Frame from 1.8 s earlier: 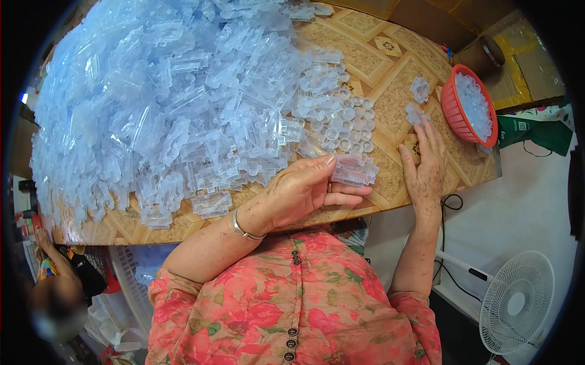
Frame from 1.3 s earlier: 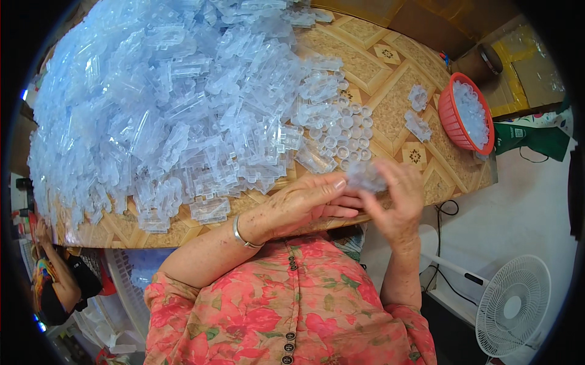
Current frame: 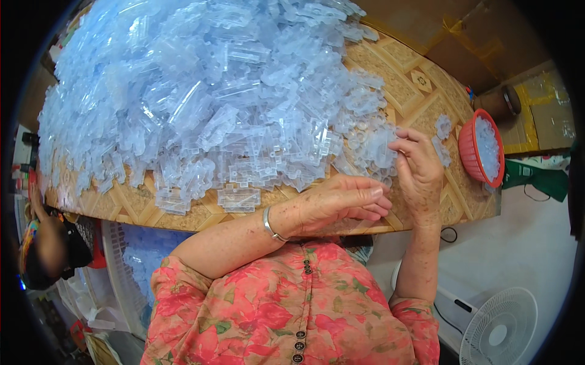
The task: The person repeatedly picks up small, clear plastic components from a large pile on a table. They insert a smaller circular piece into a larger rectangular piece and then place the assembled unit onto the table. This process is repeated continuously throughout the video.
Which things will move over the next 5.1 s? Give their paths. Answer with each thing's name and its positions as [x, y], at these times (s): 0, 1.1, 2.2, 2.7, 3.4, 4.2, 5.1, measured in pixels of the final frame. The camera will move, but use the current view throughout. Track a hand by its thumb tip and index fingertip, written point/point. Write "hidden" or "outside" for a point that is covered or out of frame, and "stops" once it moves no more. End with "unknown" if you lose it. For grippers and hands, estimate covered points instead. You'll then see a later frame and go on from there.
clear rectangular plastic shell: [380, 146] [380, 192] [438, 164] [438, 164] [438, 164] [429, 160] [413, 191]
clear rectangular plastic shell with round hole: hidden [361, 100] [361, 100] [385, 147] [385, 178] [377, 172] [381, 174]
left hand: [377, 190]/[388, 191] [370, 193]/[382, 171] unknown
right hand: [400, 157]/[393, 147] [379, 207]/[388, 183] [379, 120]/[380, 100] [401, 160]/[406, 154] [390, 195]/[399, 190] [431, 168]/[444, 161] [399, 209]/[420, 188]

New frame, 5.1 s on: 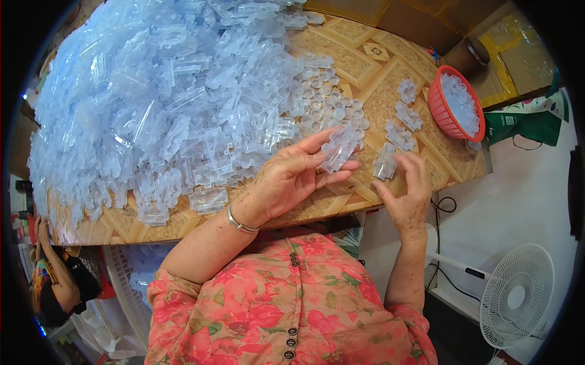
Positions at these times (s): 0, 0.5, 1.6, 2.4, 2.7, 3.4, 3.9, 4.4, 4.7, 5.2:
clear rectangular plastic shell: [385, 162] [381, 148] [348, 155] [343, 157] [344, 160] [345, 166] [346, 184] [344, 177] [339, 178] [339, 178]
clear rectangular plastic shell with round hole: [339, 149] [340, 148] [345, 153] [341, 155] [344, 159] [345, 164] [347, 183] [345, 176] [340, 177] [340, 177]
small clear round plastic cap: hidden hidden hidden hidden hidden hidden [353, 158] [353, 158] [354, 158] [378, 170]
left hand: [324, 153]/[341, 131] [328, 157]/[341, 130] [333, 160]/[347, 132] [335, 165]/[347, 127] [338, 172]/[352, 132] [343, 186]/[351, 135] [336, 195]/[349, 171] [335, 188]/[343, 166] [336, 190]/[344, 164] [328, 188]/[341, 161]
right hand: [376, 184]/[394, 158] [377, 172]/[389, 135] [331, 180]/[361, 132] [325, 183]/[359, 129] [322, 185]/[365, 135] [328, 179]/[367, 139] [347, 194]/[355, 172] [360, 169]/[370, 151] [358, 165]/[363, 152] [384, 177]/[382, 158]

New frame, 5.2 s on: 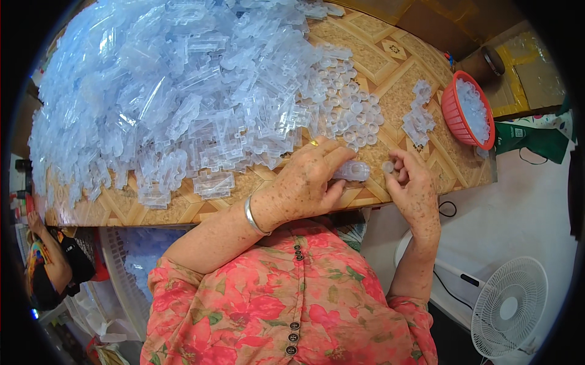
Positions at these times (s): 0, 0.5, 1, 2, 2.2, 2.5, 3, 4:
clear rectangular plastic shell: [352, 172] [354, 170] [354, 171] [364, 164] [364, 162] [365, 166] hidden hidden
clear rectangular plastic shell with round hole: [352, 171] [354, 169] [354, 171] [364, 164] [364, 162] [365, 166] hidden hidden
small clear round plastic cap: [388, 167] [387, 159] [358, 169] hidden hidden hidden hidden hidden
left hand: [339, 181]/[354, 154] [344, 182]/[353, 156] [344, 183]/[353, 160] [363, 172]/[352, 160] [360, 173]/[357, 167] [362, 177]/[363, 167] [362, 169]/[358, 159] [200, 232]/[204, 197]
right hand: [393, 175]/[393, 156] [384, 170]/[389, 155] [361, 178]/[366, 163] [368, 158]/[360, 153] [367, 157]/[360, 154] [367, 160]/[363, 159] [364, 154]/[358, 153] [360, 164]/[354, 161]

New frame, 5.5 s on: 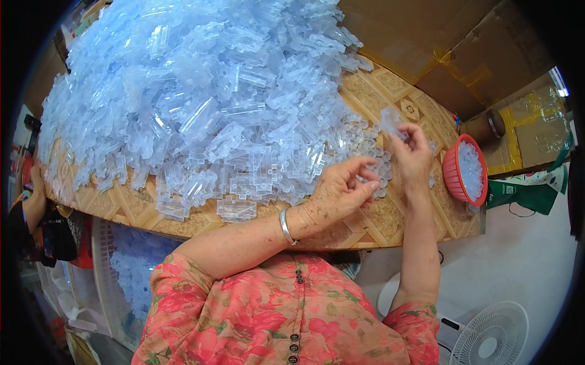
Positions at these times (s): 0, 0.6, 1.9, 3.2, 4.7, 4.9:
clear rectangular plastic shell: [419, 188] [419, 188] [416, 189] [376, 187] [395, 199] [392, 197]
clear rectangular plastic shell with round hole: [393, 123] [376, 187] [374, 187] [378, 178] [390, 184] [388, 193]
left hand: [373, 184]/[377, 165] [369, 185]/[374, 171] [370, 196]/[375, 172] [369, 167]/[383, 157] [385, 189]/[399, 168] [387, 193]/[400, 169]
right hand: [388, 138]/[394, 132] [389, 208]/[397, 197] [412, 204]/[422, 193] [362, 214]/[375, 187] [365, 209]/[414, 176] [362, 207]/[409, 175]

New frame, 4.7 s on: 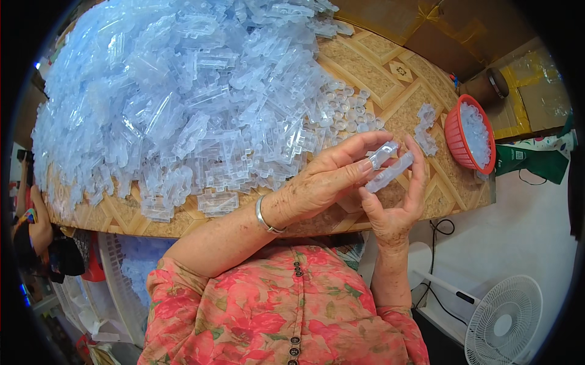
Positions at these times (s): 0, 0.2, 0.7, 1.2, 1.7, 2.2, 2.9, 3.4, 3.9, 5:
clear rectangular plastic shell: [389, 172] [385, 170] [381, 170] [385, 172] [384, 174] [382, 199] [371, 193] [369, 191] [370, 190] [375, 188]
clear rectangular plastic shell with round hole: [381, 155] [381, 166] [380, 167] [383, 169] [383, 172] [382, 198] [371, 192] [369, 190] [370, 189] [375, 188]
small clear round plastic cap: hidden hidden hidden hidden hidden hidden [372, 163] [403, 176] [396, 180] hidden
left hand: [374, 163]/[392, 136] [378, 166]/[393, 137] [375, 168]/[392, 140] [375, 167]/[395, 147] [385, 196]/[400, 152] [369, 208]/[383, 187] [361, 201]/[376, 181] [357, 202]/[371, 181] [355, 202]/[370, 176] [368, 198]/[369, 174]
right hand: [358, 186]/[410, 144] [355, 184]/[404, 142] [350, 186]/[403, 145] [349, 188]/[409, 149] [347, 183]/[411, 152] [374, 206]/[389, 186] [371, 171]/[380, 158] [401, 178]/[405, 170] [395, 187]/[399, 174] [386, 186]/[384, 173]

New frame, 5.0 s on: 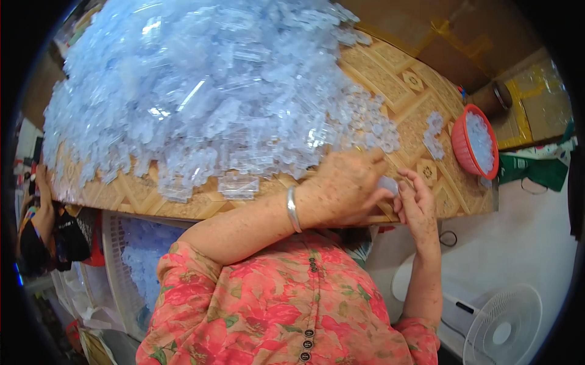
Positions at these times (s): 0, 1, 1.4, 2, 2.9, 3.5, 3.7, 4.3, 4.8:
clear rectangular plastic shell: [387, 186] [393, 197] [384, 186] hidden hidden hidden hidden hidden hidden
clear rectangular plastic shell with round hole: [387, 186] [393, 197] [384, 186] hidden hidden hidden hidden hidden hidden
left hand: [381, 193]/[383, 171] [389, 189]/[385, 192] [371, 194]/[383, 177] [99, 282]/[97, 287] [341, 159]/[341, 150] [374, 205]/[390, 189] [364, 196]/[391, 161] [357, 196]/[383, 167] [359, 182]/[379, 152]
right hand: [397, 185]/[395, 174] [396, 181]/[387, 184] [403, 172]/[386, 170] [391, 182]/[380, 181] [383, 196]/[378, 189] [389, 188]/[384, 174] [385, 197]/[383, 179] [427, 171]/[435, 160] [383, 204]/[393, 186]

